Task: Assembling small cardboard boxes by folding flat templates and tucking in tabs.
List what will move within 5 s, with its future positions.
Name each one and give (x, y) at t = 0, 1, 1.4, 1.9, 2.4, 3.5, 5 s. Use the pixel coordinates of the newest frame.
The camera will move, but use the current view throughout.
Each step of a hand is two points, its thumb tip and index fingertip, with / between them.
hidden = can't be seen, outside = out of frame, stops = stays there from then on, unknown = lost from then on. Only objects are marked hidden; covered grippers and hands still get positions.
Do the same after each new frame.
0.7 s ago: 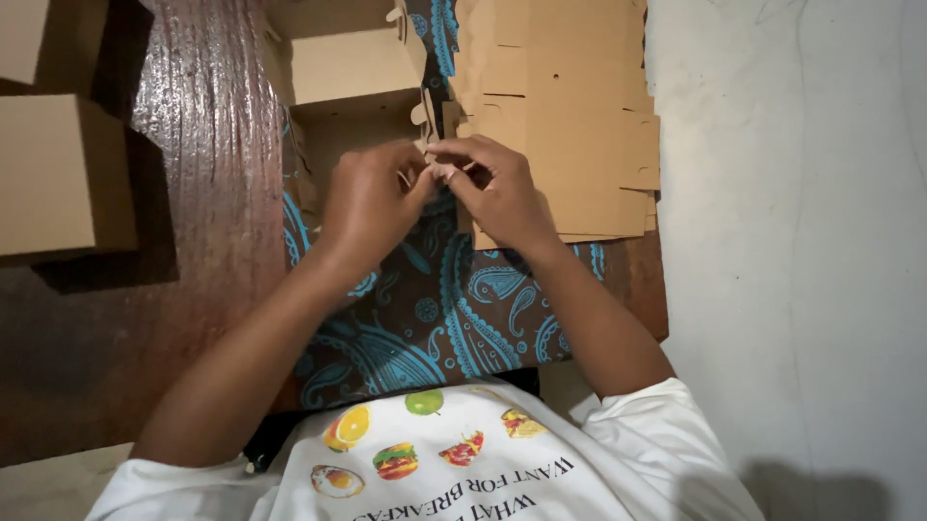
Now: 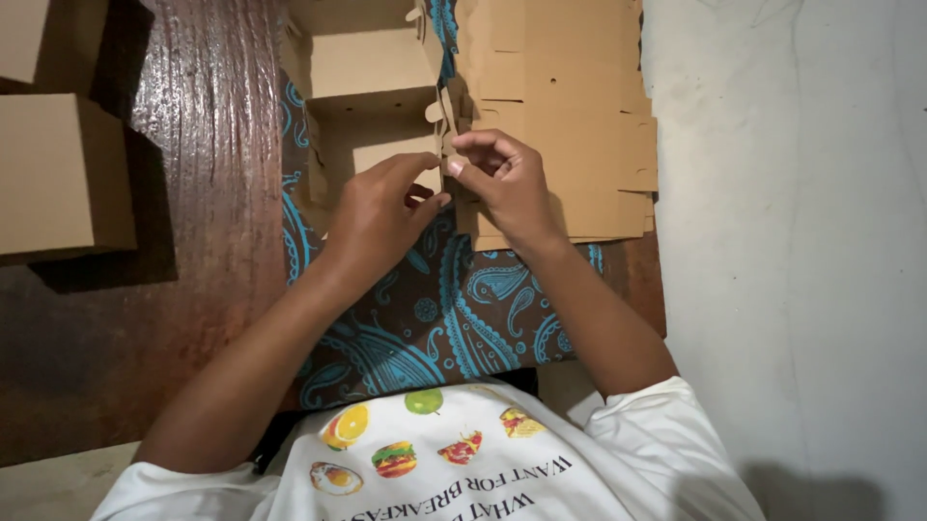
left hand: (439, 195)/(436, 157) (428, 187)/(432, 159) (434, 190)/(428, 160) (436, 192)/(431, 160) (437, 192)/(433, 160) (325, 180)/(312, 193) (315, 165)/(292, 157)
right hand: (443, 166)/(451, 136) (455, 178)/(459, 141) (451, 177)/(457, 152) (443, 178)/(446, 161) (443, 178)/(447, 162) (326, 259)/(356, 218) (324, 200)/(315, 186)

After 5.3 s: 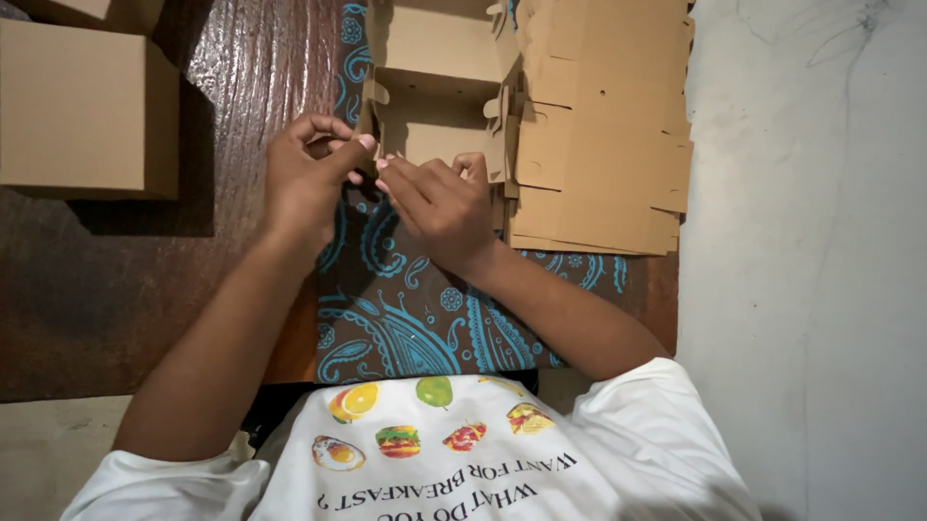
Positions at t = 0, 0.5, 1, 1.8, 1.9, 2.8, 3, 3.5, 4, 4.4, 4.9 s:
brown cardboard clamshell box: (439, 81) (434, 75) (432, 78) (439, 78) (438, 78) (437, 82) (434, 86) (440, 90) (437, 92) (444, 86) (445, 126)
left hand: (369, 136)/(351, 135) (366, 137)/(352, 136) (368, 136)/(353, 136) (376, 148)/(368, 137) (381, 149)/(372, 141) (356, 19)/(344, 17) outside (333, 6)/outside (331, 35)/outside (366, 38)/outside (381, 174)/(399, 99)
right hand: (383, 177)/(377, 165) (385, 183)/(374, 166) (387, 179)/(375, 159) (385, 173)/(380, 152) (386, 172)/(380, 153) (521, 22)/(504, 36) (517, 36)/(508, 6) (533, 14)/outside (531, 34)/outside (541, 66)/outside (520, 159)/(509, 111)

